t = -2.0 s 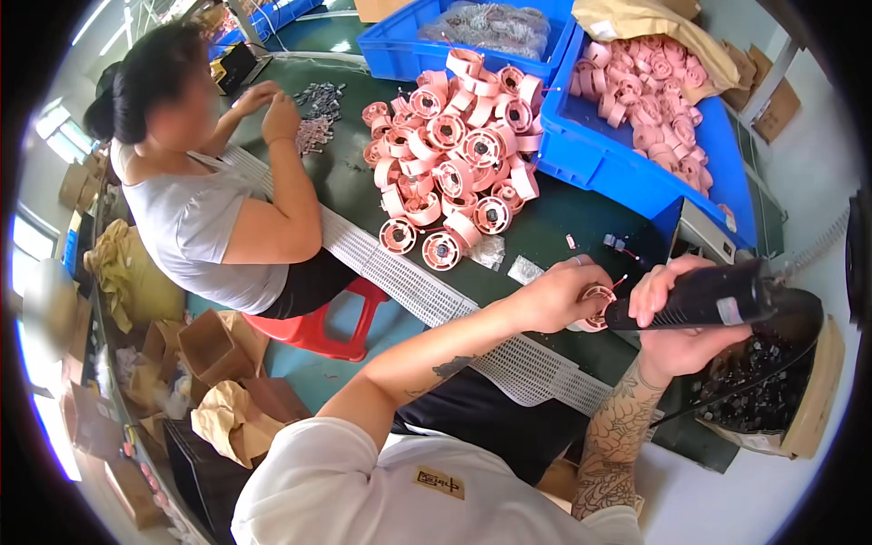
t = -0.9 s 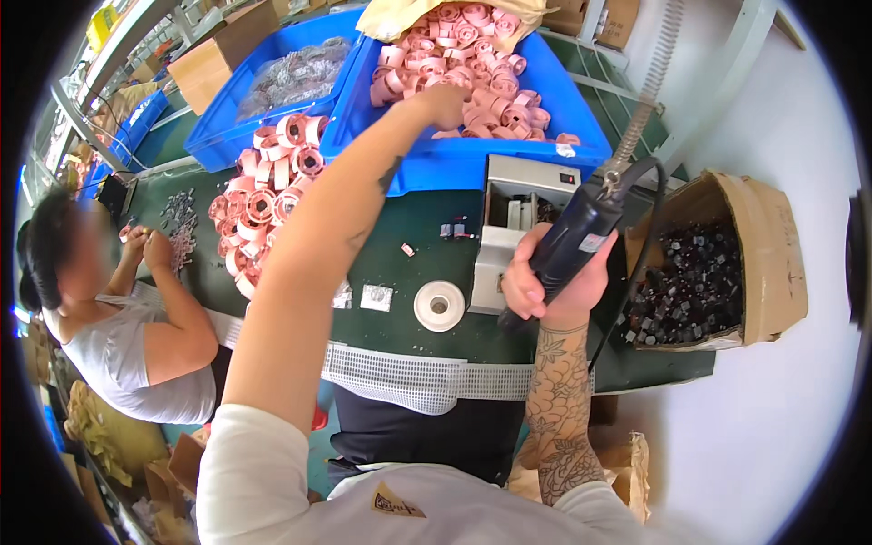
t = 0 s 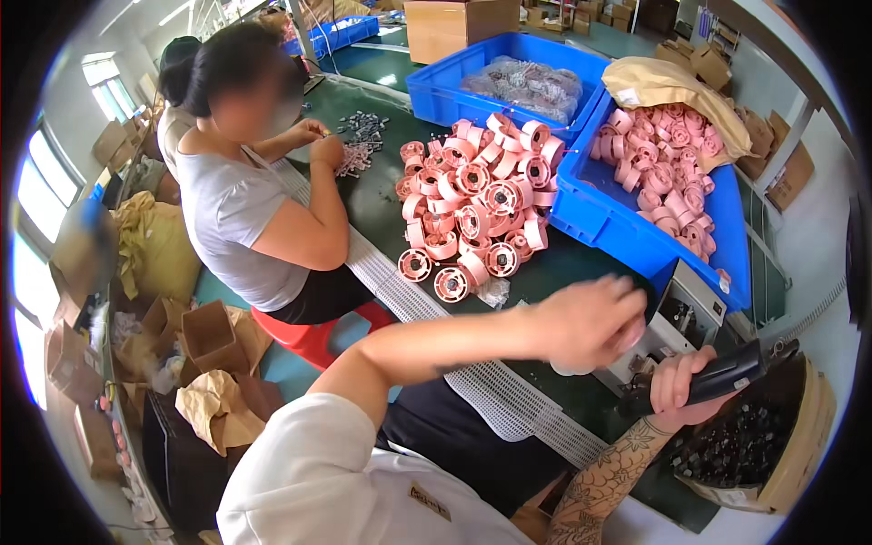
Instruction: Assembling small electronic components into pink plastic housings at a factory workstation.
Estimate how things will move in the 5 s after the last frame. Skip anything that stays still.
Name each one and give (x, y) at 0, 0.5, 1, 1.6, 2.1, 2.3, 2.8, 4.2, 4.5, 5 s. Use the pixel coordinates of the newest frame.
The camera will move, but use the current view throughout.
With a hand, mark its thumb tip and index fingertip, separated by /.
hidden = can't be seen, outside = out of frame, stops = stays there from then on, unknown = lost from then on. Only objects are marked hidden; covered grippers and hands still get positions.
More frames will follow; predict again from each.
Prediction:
black electric screwdriver: (708, 377) (716, 365) (711, 369) (709, 368) (709, 366) (711, 366) (726, 393) (704, 348) (696, 338) (688, 336)
pink round plastic housing: (628, 331) (573, 348) stops
small wired electronic component: (617, 300) (617, 300) (613, 296) (601, 267) (604, 256) (609, 295) (587, 345) (581, 349) stops
left hand: (626, 337)/(637, 309) (573, 378)/(572, 323) (606, 299)/(602, 286) (607, 272)/(597, 264) (607, 262)/(596, 259) (612, 301)/(605, 293) (601, 341)/(596, 327) (592, 349)/(596, 339) stops
right hand: (746, 377)/(697, 365) (749, 373)/(689, 353) (747, 375)/(690, 354) (751, 378)/(692, 355) (750, 375)/(687, 351) (751, 376)/(688, 352) (763, 445)/(726, 353) (748, 406)/(691, 292) (744, 400)/(668, 289) (742, 385)/(670, 288)

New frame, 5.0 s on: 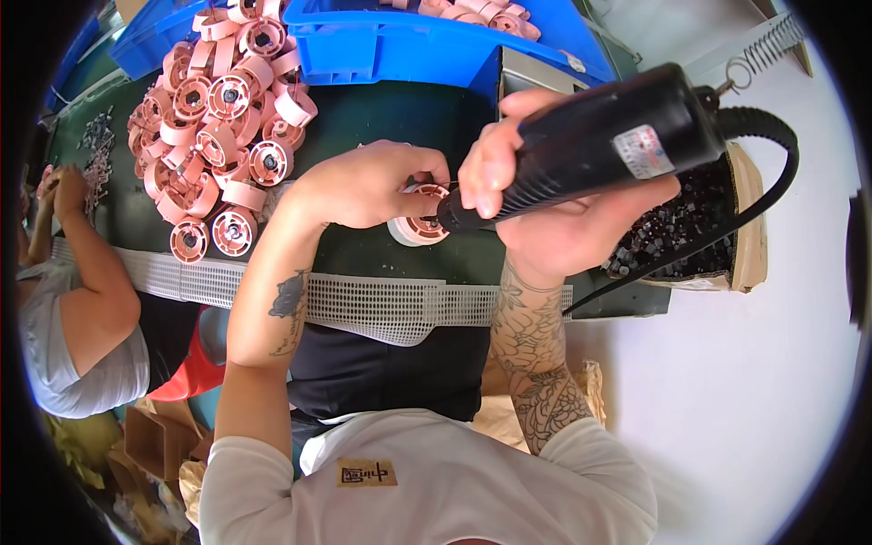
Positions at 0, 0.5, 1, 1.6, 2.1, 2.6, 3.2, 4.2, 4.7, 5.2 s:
black electric screwdriver: (583, 147) (608, 170) (611, 148) (603, 151) (612, 156) (615, 154) (617, 154) (615, 154) (672, 192) (656, 186)
pink round plastic housing: (424, 213) (397, 147) hidden hidden hidden hidden hidden hidden hidden hidden
pink round plastic housing: hidden hidden hidden hidden outside (414, 212) (407, 209) (427, 213) (417, 212) (417, 217)
small wired electronic component: (425, 214) (400, 147) hidden hidden hidden hidden hidden hidden hidden hidden
small wired electronic component: (434, 152) (434, 152) (434, 152) (434, 152) (434, 152) (400, 160) (378, 166) (453, 210) (431, 209) (431, 215)
left hand: (436, 208)/(441, 186) (385, 113)/(387, 108) (180, 11)/(169, 10) (455, 30)/(454, 20) outside (421, 206)/(422, 174) (364, 170)/(355, 162) (451, 195)/(434, 171) (426, 205)/(418, 183) (431, 211)/(436, 193)
right hand: (692, 195)/(521, 86) (680, 166)/(588, 139) (664, 155)/(567, 137) (652, 156)/(551, 142) (663, 158)/(567, 141) (665, 158)/(567, 137) (667, 157)/(574, 139) (666, 156)/(567, 136) (728, 237)/(648, 144) (714, 244)/(625, 134)

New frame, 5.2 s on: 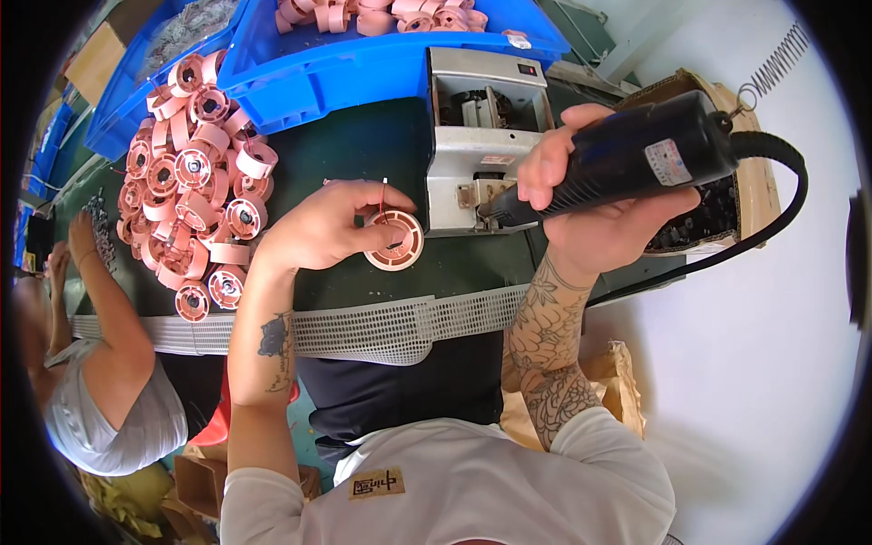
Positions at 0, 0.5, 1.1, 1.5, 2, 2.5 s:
black electric screwdriver: (620, 158) (599, 169) (529, 157) (495, 148) (663, 138) (600, 101)
pink round plastic housing: (392, 238) (392, 238) (404, 235) (400, 234) (391, 215) hidden
small wired electronic component: (392, 240) (390, 239) (396, 239) (392, 238) (378, 220) hidden
left hand: (399, 232)/(405, 211) (402, 231)/(406, 215) (407, 233)/(408, 218) (405, 235)/(411, 217) (388, 193)/(389, 181) (153, 92)/(154, 99)
right hand: (705, 210)/(570, 107) (706, 219)/(536, 129) (678, 205)/(427, 109) (640, 179)/(405, 118) (612, 182)/(620, 123) (577, 112)/(587, 104)

